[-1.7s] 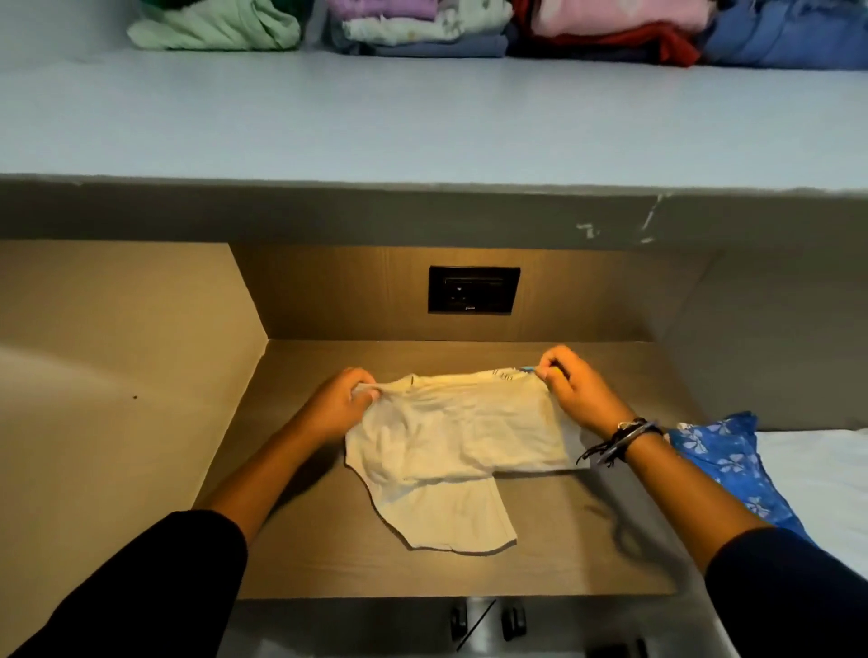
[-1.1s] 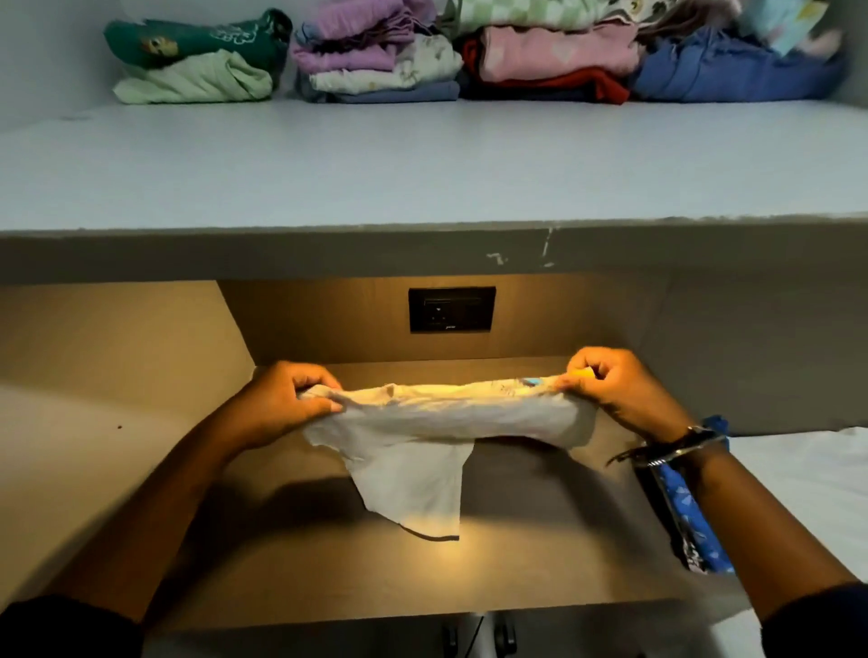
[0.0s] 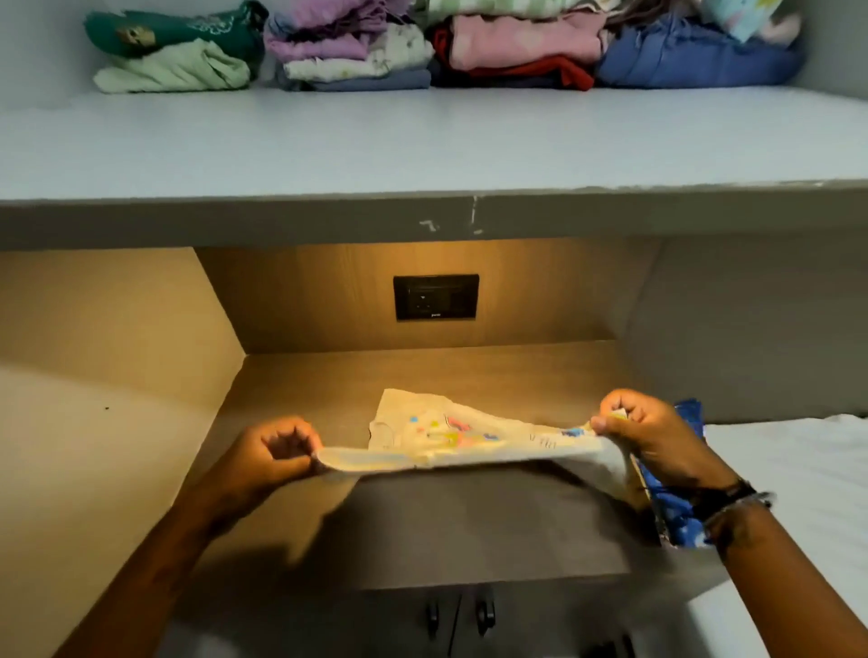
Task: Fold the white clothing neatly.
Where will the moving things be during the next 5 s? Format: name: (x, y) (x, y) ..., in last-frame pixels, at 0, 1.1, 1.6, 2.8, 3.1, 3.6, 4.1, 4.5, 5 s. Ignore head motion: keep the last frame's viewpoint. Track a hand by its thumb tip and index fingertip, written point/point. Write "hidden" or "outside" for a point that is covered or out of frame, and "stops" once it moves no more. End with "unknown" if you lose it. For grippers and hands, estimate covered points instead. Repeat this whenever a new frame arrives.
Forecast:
small white shirt: (461, 441) (487, 498) (435, 480) (451, 477) (470, 453) (468, 448) (445, 484) (441, 492) (433, 497)
left hand: (320, 467)/(318, 458) (404, 448)/(389, 444) (358, 514)/(363, 532) (402, 472)/(397, 482) (450, 392)/(445, 399) (435, 498)/(453, 464) (419, 449)/(416, 462) (435, 467)/(418, 435) (417, 472)/(379, 473)
right hand: (590, 426)/(601, 427) (510, 511)/(526, 474) (466, 432)/(446, 397) (488, 469)/(498, 490) (511, 402)/(516, 416) (486, 509)/(480, 472) (479, 463)/(482, 483) (451, 482)/(469, 455) (443, 498)/(453, 500)

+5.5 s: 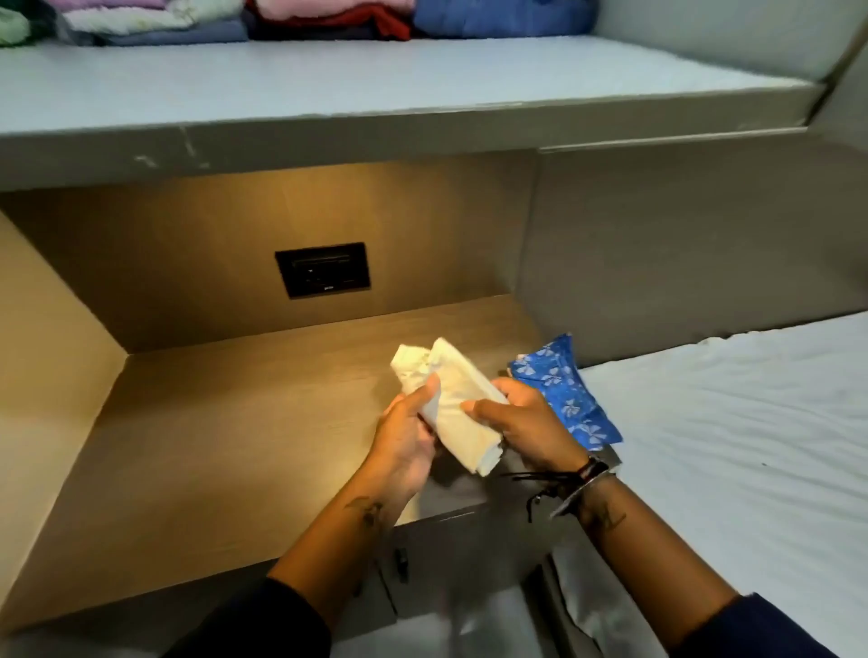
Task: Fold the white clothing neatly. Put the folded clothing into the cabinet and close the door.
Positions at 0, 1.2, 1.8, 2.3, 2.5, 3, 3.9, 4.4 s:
small white shirt: (452, 403) (556, 424) outside outside outside outside outside outside
blue floral folded clothes stack: (563, 393) (520, 450) (631, 533) (627, 39) (624, 41) outside outside hidden
left hand: (442, 384)/(447, 375) (567, 432)/(548, 407) (784, 311)/(709, 226) outside outside/(548, 7) (505, 42)/(404, 39) unknown
right hand: (468, 407)/(472, 402) (572, 427)/(557, 409) outside/(840, 225) outside outside (520, 35)/outside outside unknown

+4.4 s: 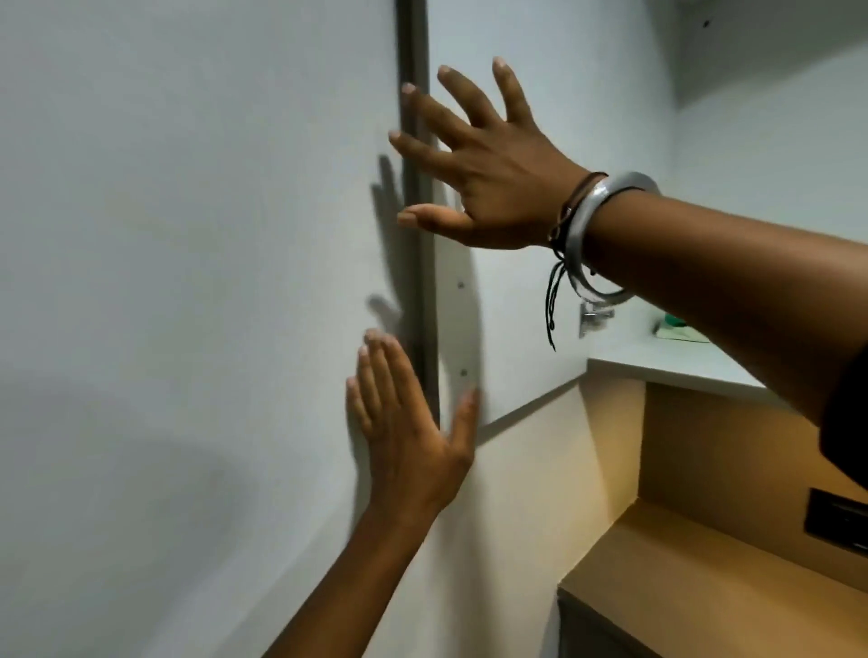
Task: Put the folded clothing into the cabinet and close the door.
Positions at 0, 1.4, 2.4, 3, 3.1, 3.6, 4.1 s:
wood-grain cabinet door with black handle: (505, 176) (762, 159) (809, 116) stops
left hand: (475, 391)/(393, 333) outside/(843, 296) unknown
right hand: (408, 211)/(405, 139) (866, 226)/outside unknown

